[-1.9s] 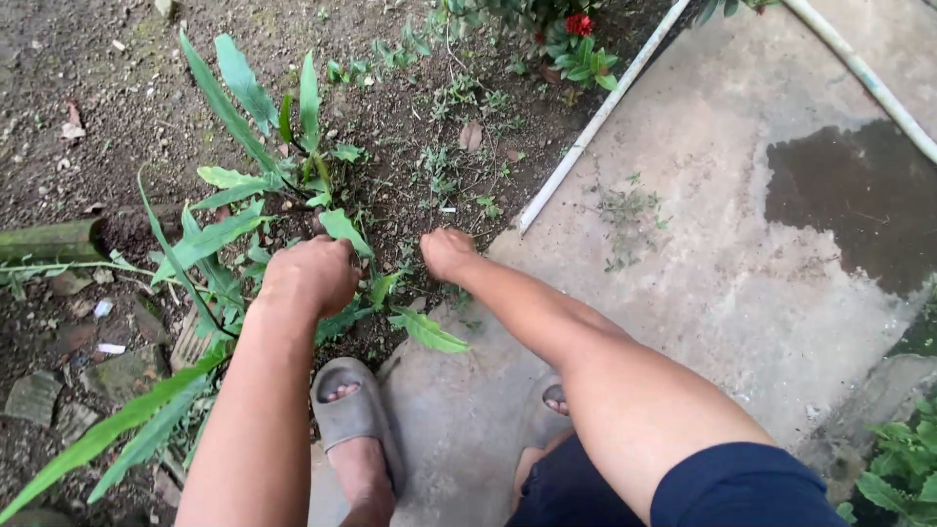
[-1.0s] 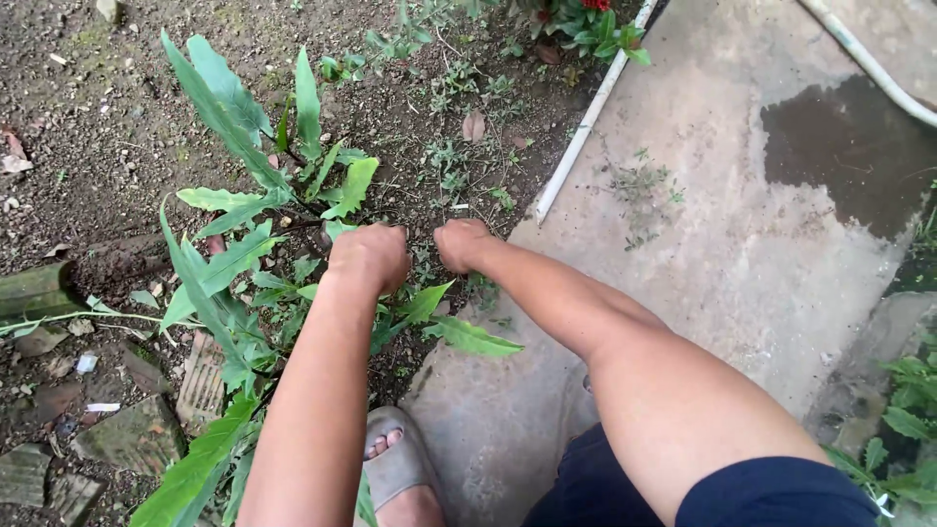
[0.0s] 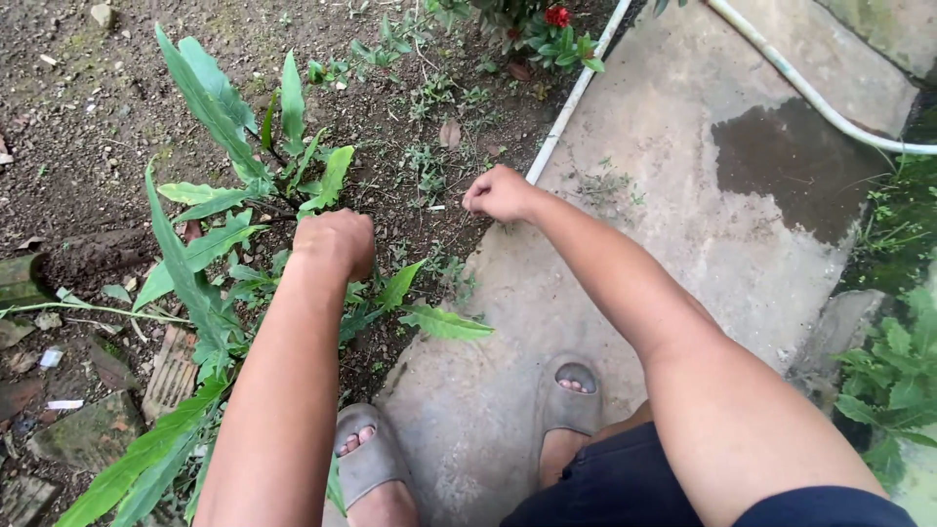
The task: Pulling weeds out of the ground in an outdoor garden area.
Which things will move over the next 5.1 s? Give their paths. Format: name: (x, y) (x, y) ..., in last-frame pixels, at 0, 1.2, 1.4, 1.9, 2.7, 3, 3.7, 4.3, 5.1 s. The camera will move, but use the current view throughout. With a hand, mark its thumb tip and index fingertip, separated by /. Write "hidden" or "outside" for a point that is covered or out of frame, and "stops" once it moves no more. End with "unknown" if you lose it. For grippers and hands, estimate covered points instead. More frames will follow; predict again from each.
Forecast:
small thin weed sprig: hidden hidden hidden (410, 234) (410, 225) (407, 222) (402, 232) (417, 222) (525, 198)
right hand: (468, 205)/(467, 206) (458, 215)/(454, 210) (427, 246)/(423, 244) (422, 236)/(412, 235) (422, 234)/(417, 235) (424, 236)/(420, 233) (411, 242)/(413, 250) (439, 242)/(429, 236) (536, 211)/(534, 212)

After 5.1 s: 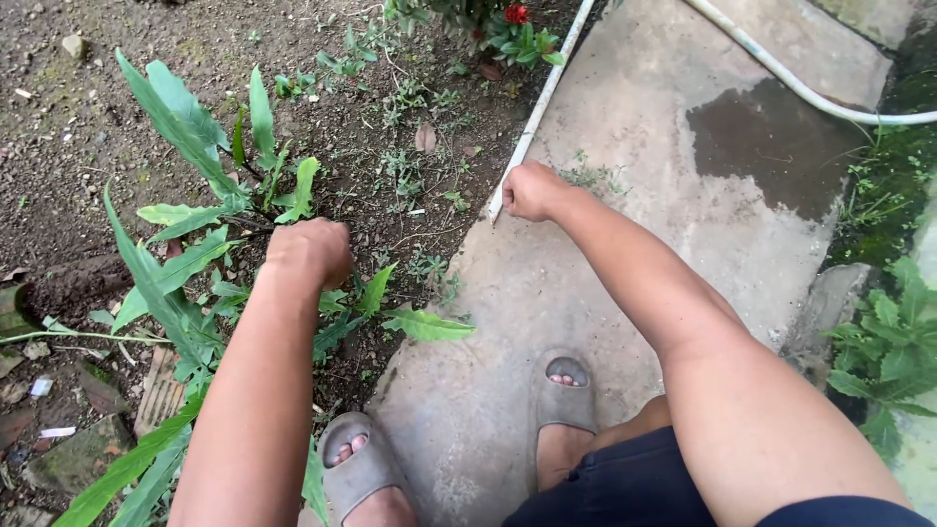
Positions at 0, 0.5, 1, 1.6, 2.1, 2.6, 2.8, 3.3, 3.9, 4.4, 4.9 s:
small thin weed sprig: (505, 195) (579, 178) hidden hidden hidden hidden hidden hidden hidden hidden hidden
gray-green weed tuft: (438, 280) (438, 280) (438, 280) hidden hidden (422, 270) (420, 273) (421, 275) (455, 194) (461, 192) (507, 169)
left hand: (326, 261)/(333, 254) (333, 249)/(335, 257) (368, 256)/(366, 249) (401, 333)/(402, 321) (373, 314)/(377, 306) (374, 311)/(377, 301) (373, 310)/(376, 301) (371, 309)/(377, 300) (367, 310)/(375, 302) (388, 303)/(387, 297) (384, 301)/(387, 292)
right hand: (517, 206)/(515, 208) (598, 192)/(591, 190) (529, 222)/(544, 212) (449, 298)/(451, 291) (449, 301)/(430, 285) (438, 288)/(439, 284) (436, 283)/(439, 286) (435, 282)/(438, 286) (458, 201)/(459, 196) (465, 220)/(469, 225) (511, 188)/(504, 185)

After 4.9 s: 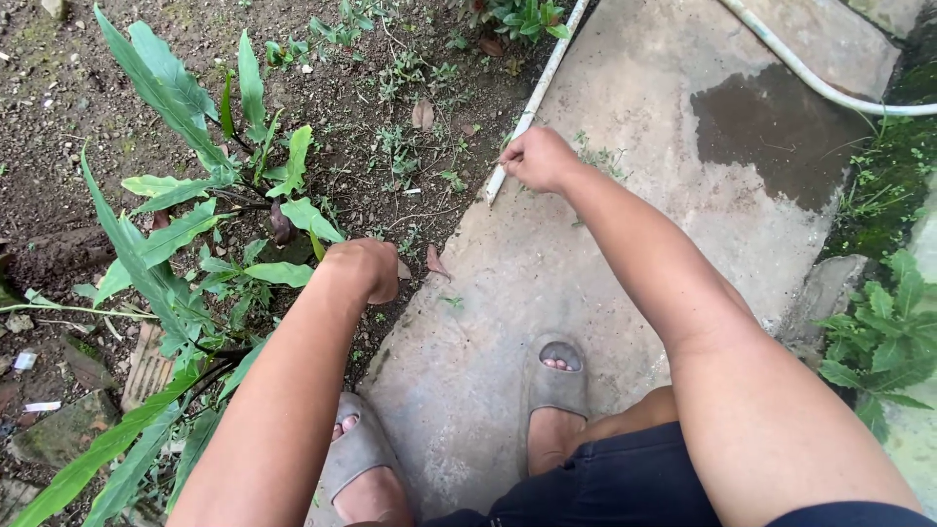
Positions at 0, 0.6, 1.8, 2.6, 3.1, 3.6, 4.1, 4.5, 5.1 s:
gray-green weed tuft: (504, 149) (584, 140) hidden hidden hidden hidden hidden hidden hidden
small bright green weed: (454, 180) (454, 180) hidden (453, 158) (449, 165) (452, 164) (453, 168) (475, 165) (470, 169)
left hand: (375, 281)/(379, 273) (370, 277)/(375, 274) (365, 277)/(374, 269) (360, 276)/(365, 273) (359, 276)/(365, 275) (358, 272)/(366, 268) (360, 277)/(368, 272) stops
right hand: (507, 170)/(500, 166) (597, 152)/(591, 144) (477, 180)/(451, 166) (456, 166)/(457, 165) (454, 179)/(464, 186) (458, 173)/(469, 183) (449, 183)/(451, 181) (483, 168)/(483, 169) (471, 159)/(468, 161)

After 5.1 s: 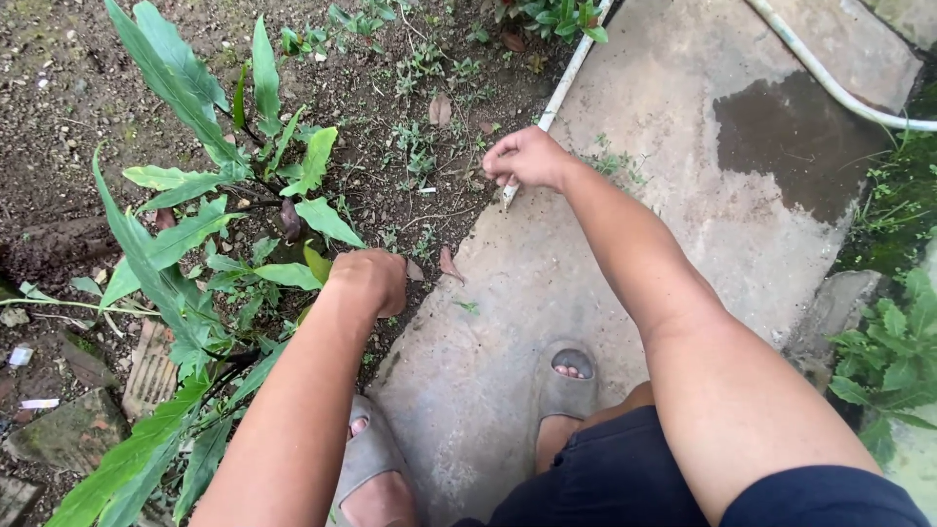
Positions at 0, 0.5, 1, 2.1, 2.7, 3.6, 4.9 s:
small bright green weed: (492, 176) (506, 189) (507, 184) (585, 173) (613, 173) hidden hidden
left hand: (380, 292)/(388, 281) (383, 294)/(387, 287) (386, 294)/(392, 284) (434, 292)/(423, 275) (400, 280)/(400, 274) (387, 301)/(390, 289) (379, 294)/(382, 284)
right hand: (492, 165)/(488, 166) (505, 178)/(500, 180) (512, 181)/(510, 182) (593, 173)/(589, 172) (617, 171)/(635, 162) (459, 291)/(454, 289) (432, 274)/(421, 256)

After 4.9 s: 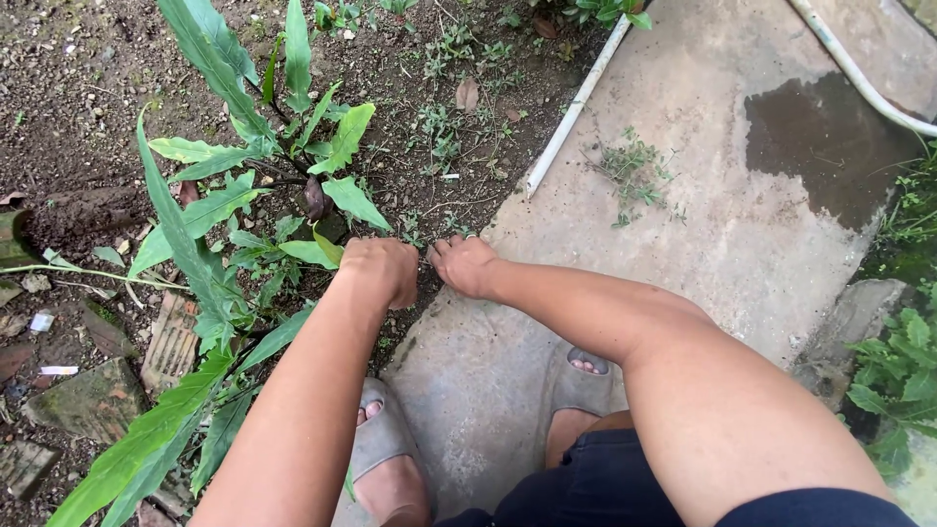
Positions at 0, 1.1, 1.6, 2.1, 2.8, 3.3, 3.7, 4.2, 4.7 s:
small wispy weed sprig: (455, 227) (454, 227) (453, 223) (453, 222) (451, 225) (452, 226) (455, 224) (445, 243) (527, 190)
right hand: (445, 268)/(434, 249) (456, 260)/(457, 262) (452, 264)/(454, 266) (459, 263)/(451, 261) (457, 264)/(456, 262) (449, 265)/(460, 270) (446, 266)/(454, 270) (461, 256)/(462, 264) (521, 189)/(521, 196)

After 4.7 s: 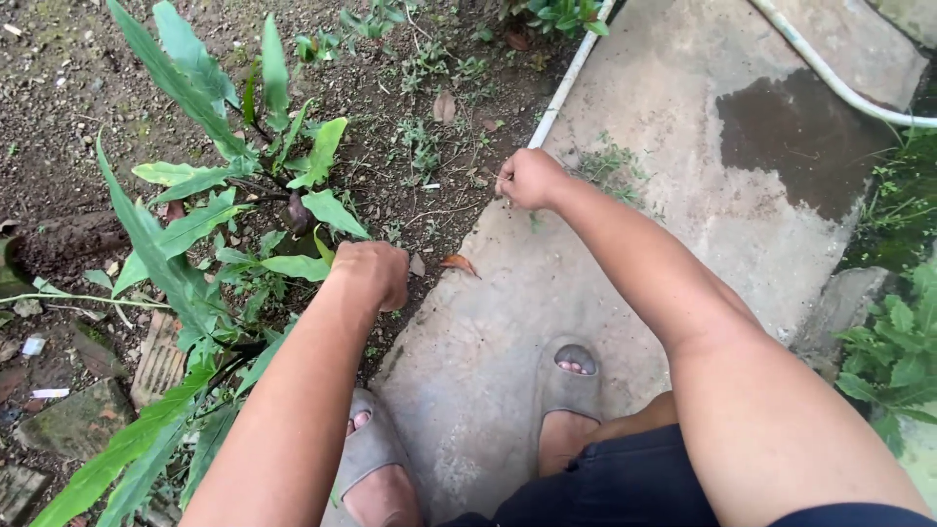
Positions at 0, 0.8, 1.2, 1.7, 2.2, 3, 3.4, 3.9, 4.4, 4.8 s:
small wispy weed sprig: (499, 184) (566, 158) (600, 153) hidden hidden hidden hidden hidden hidden hidden
left hand: (382, 287)/(387, 279) (379, 262)/(381, 257) (370, 262)/(374, 260) (377, 266)/(380, 259) (387, 271)/(390, 258) (383, 265)/(391, 260) (379, 263)/(388, 259) stops
right hand: (501, 186)/(502, 193) (564, 165)/(571, 162) (607, 158)/(603, 146) (587, 174)/(579, 168) (506, 209)/(503, 191) (477, 196)/(480, 176) (492, 183)/(486, 185) (491, 177)/(493, 185) stops

